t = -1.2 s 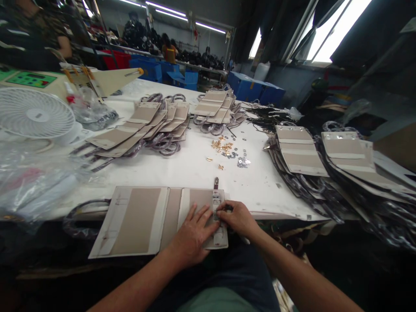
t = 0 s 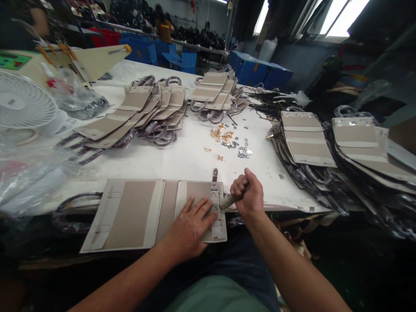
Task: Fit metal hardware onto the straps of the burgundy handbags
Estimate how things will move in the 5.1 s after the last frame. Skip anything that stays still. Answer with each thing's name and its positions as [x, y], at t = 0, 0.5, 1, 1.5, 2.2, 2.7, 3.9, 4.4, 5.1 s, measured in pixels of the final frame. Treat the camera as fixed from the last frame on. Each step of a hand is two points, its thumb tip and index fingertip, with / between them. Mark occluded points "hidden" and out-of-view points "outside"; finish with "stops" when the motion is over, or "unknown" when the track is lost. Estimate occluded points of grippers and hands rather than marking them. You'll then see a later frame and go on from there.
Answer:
burgundy handbag panel with beige lining and handles: [159, 213] [159, 211] [158, 211] [158, 210] [158, 216] [206, 272] hidden hidden hidden
small hand tool with a wooden handle: [233, 198] [213, 206] [202, 196] [210, 197] [265, 231] [313, 253] outside hidden hidden
right hand: [246, 169]/[246, 184] [215, 186]/[221, 203] [185, 193]/[201, 205] [216, 183]/[221, 206] [271, 204]/[265, 228] [304, 263]/[277, 205] unknown

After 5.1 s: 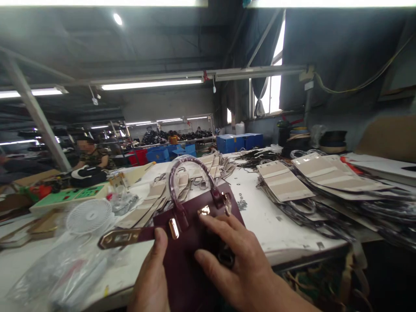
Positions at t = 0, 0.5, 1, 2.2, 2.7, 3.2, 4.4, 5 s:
burgundy handbag panel with beige lining and handles: [194, 248] [202, 251] [206, 249] [210, 248] [228, 230] hidden [250, 273] [254, 259]
small hand tool with a wooden handle: [226, 256] [231, 253] hidden hidden hidden hidden hidden [226, 243]
small silver metal backing plate: hidden hidden hidden hidden hidden hidden [232, 282] [233, 271]
left hand: [166, 230]/[169, 213] [177, 231]/[180, 218] [186, 224]/[187, 218] [187, 239]/[189, 228] unknown
right hand: [202, 258]/[199, 219] [213, 250]/[209, 220] [206, 254]/[208, 213] [207, 272]/[207, 227] [230, 263]/[243, 212] unknown

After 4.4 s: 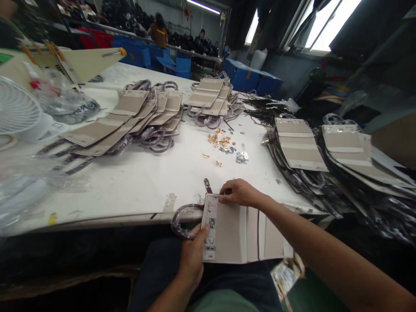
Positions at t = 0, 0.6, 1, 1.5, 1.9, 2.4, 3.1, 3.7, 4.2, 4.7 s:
burgundy handbag panel with beige lining and handles: [246, 232] [256, 223] [253, 223] [255, 220] [254, 223] [255, 224] [259, 229] [258, 228] [253, 226] [255, 230]
small hand tool with a wooden handle: hidden [235, 208] [235, 208] [224, 206] [215, 208] [221, 214] hidden hidden hidden hidden
small silver metal backing plate: [212, 223] [217, 215] [218, 216] hidden hidden hidden [218, 217] hidden hidden hidden
left hand: [212, 224]/[211, 221] [217, 217]/[214, 218] [216, 216]/[214, 220] [217, 214]/[215, 218] [215, 216]/[214, 221] [216, 217]/[216, 219] [206, 225]/[196, 218] [214, 212]/[216, 195] stops
right hand: [221, 199]/[221, 197] [237, 182]/[234, 194] [253, 183]/[251, 199] [225, 188]/[229, 206] [199, 203]/[216, 216] [227, 195]/[233, 216] [223, 199]/[221, 199] [227, 198]/[224, 199] [223, 198]/[222, 203] [224, 199]/[220, 200]

